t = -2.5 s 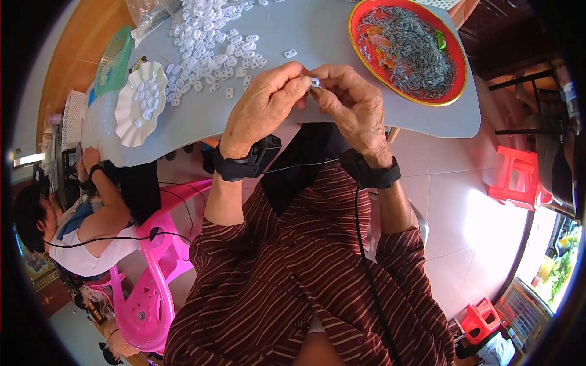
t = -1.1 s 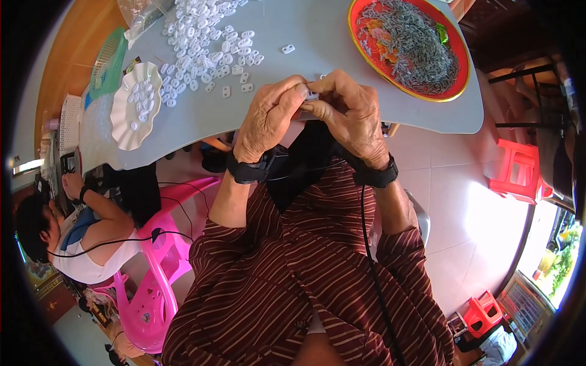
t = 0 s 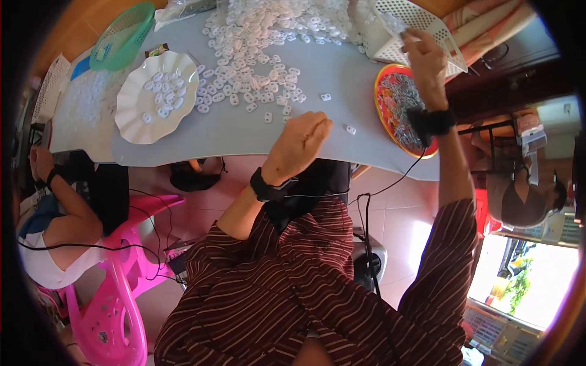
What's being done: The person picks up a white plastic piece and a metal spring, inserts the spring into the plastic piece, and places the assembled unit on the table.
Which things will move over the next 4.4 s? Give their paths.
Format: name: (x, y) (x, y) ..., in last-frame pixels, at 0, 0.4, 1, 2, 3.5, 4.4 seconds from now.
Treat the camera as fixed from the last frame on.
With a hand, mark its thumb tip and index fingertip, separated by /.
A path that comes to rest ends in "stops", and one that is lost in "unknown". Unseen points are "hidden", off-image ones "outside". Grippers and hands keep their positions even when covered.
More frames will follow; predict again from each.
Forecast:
white plastic piece: hidden hidden (425, 98) (410, 102) (309, 81) (327, 115)
left hand: (328, 123)/(320, 133) (336, 131)/(329, 136) (325, 129)/(317, 134) (328, 130)/(323, 135) (336, 134)/(329, 138) (321, 116)/(322, 114)
right hand: (405, 40)/(405, 36) (311, 65)/(310, 62) (430, 93)/(431, 90) (411, 91)/(414, 93) (313, 80)/(307, 73) (332, 116)/(326, 106)

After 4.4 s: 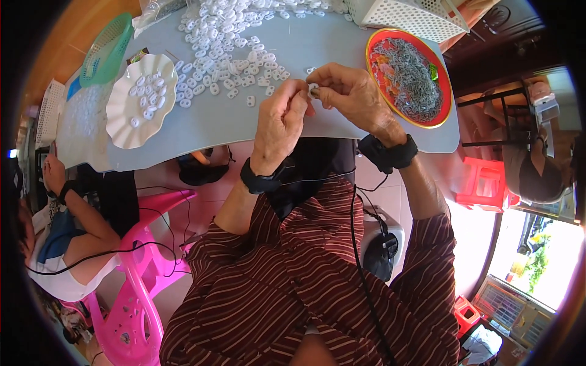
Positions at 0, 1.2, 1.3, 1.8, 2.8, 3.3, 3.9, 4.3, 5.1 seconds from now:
white plastic piece: (313, 90) (304, 84) (306, 85) (326, 95) (330, 105) (327, 99) (335, 99) (336, 100) (338, 104)
left hand: (305, 92)/(308, 89) (303, 89)/(304, 89) (308, 89)/(308, 88) (327, 98)/(327, 101) (328, 108)/(328, 108) (325, 99)/(329, 104) (335, 99)/(334, 105) (336, 101)/(334, 104) (338, 105)/(334, 110)
right hand: (319, 89)/(312, 80) (317, 83)/(313, 83) (318, 87)/(312, 88) (336, 95)/(333, 94) (382, 57)/(384, 55) (339, 91)/(334, 92) (348, 92)/(348, 84) (345, 94)/(346, 84) (341, 98)/(340, 100)

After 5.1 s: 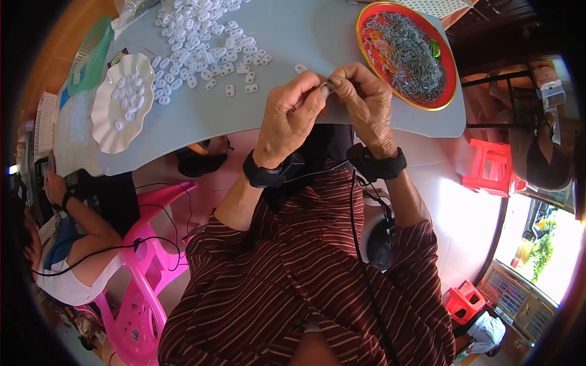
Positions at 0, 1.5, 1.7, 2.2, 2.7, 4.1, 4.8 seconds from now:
white plastic piece: (301, 69) (305, 67) (310, 69) (315, 74) (321, 82) (320, 80) (320, 85)
left hand: (327, 88)/(324, 94) (304, 75)/(301, 71) (303, 70)/(309, 67) (310, 72)/(310, 76) (313, 80)/(308, 84) (312, 75)/(312, 81) (312, 78)/(309, 86)
right hand: (331, 80)/(330, 82) (328, 82)/(327, 79) (325, 86)/(324, 80) (322, 89)/(326, 70) (323, 93)/(322, 74) (317, 96)/(318, 73) (312, 99)/(318, 79)

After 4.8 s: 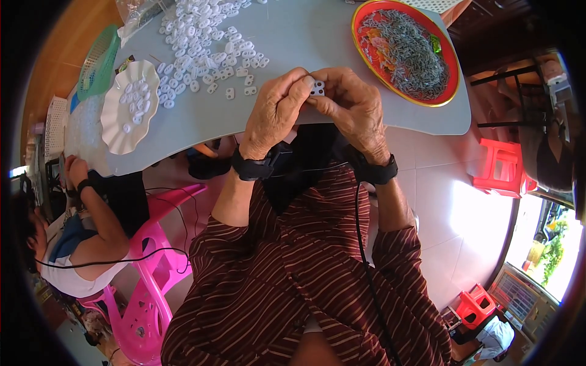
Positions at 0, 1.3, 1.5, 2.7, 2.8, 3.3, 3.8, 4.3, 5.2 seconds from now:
bunch of metal springs: hidden hidden hidden (394, 50) (392, 48) (388, 47) (308, 24) (292, 37) (292, 37)
left hand: (309, 78)/(308, 86) (312, 81)/(314, 89) (310, 83)/(312, 93) (316, 85)/(314, 94) (317, 85)/(315, 94) (319, 84)/(320, 90) (326, 90)/(326, 93) stops
right hand: (311, 100)/(317, 79) (375, 38)/(371, 31) outside (391, 59)/(398, 38) (390, 58)/(393, 38) (393, 52)/(390, 47) (318, 30)/(317, 26) (318, 23)/(315, 23) (311, 31)/(307, 25)

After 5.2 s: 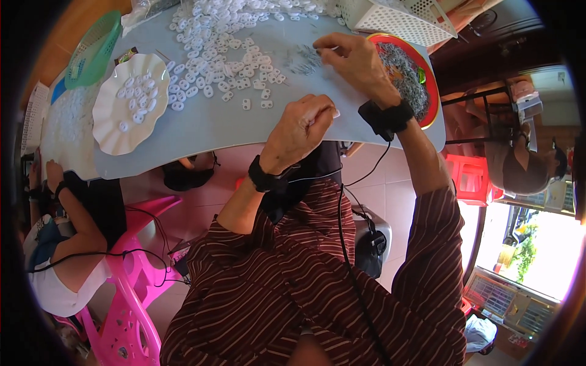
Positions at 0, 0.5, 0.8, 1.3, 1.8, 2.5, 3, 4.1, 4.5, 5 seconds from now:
white plastic piece: (336, 113) (333, 111) (325, 111) (309, 110) (309, 107) (311, 112) (304, 106) (321, 103) stops
small metal spring: hidden hidden hidden hidden hidden hidden (311, 94) (323, 100) stops
left hand: (331, 113)/(331, 114) (320, 111)/(320, 112) (321, 119)/(320, 122) (297, 101)/(309, 113) (307, 109)/(307, 115) (312, 113)/(310, 117) (301, 107)/(303, 112) (316, 101)/(314, 108) (314, 104)/(312, 109) (318, 106)/(317, 108)
right hand: (322, 56)/(318, 50) (338, 117)/(336, 106) (333, 115)/(335, 108) (314, 114)/(311, 104) (314, 107)/(312, 105) (343, 63)/(343, 61) (319, 94)/(314, 88) (329, 98)/(324, 90) stops

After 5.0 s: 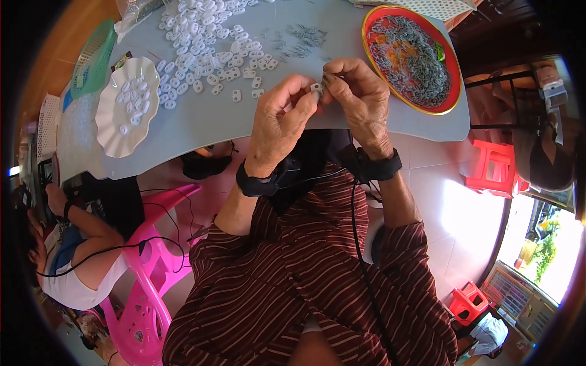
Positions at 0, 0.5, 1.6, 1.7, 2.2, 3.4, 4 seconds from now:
left hand: (316, 91)/(317, 94) (323, 97)/(325, 93) (315, 85)/(317, 82) (315, 84)/(319, 83) (316, 88)/(319, 89) (316, 92)/(317, 95) (299, 84)/(307, 76)
right hand: (328, 80)/(326, 70) (328, 79)/(328, 67) (330, 74)/(325, 76) (329, 75)/(325, 77) (327, 78)/(325, 82) (321, 83)/(319, 85) (323, 62)/(324, 59)

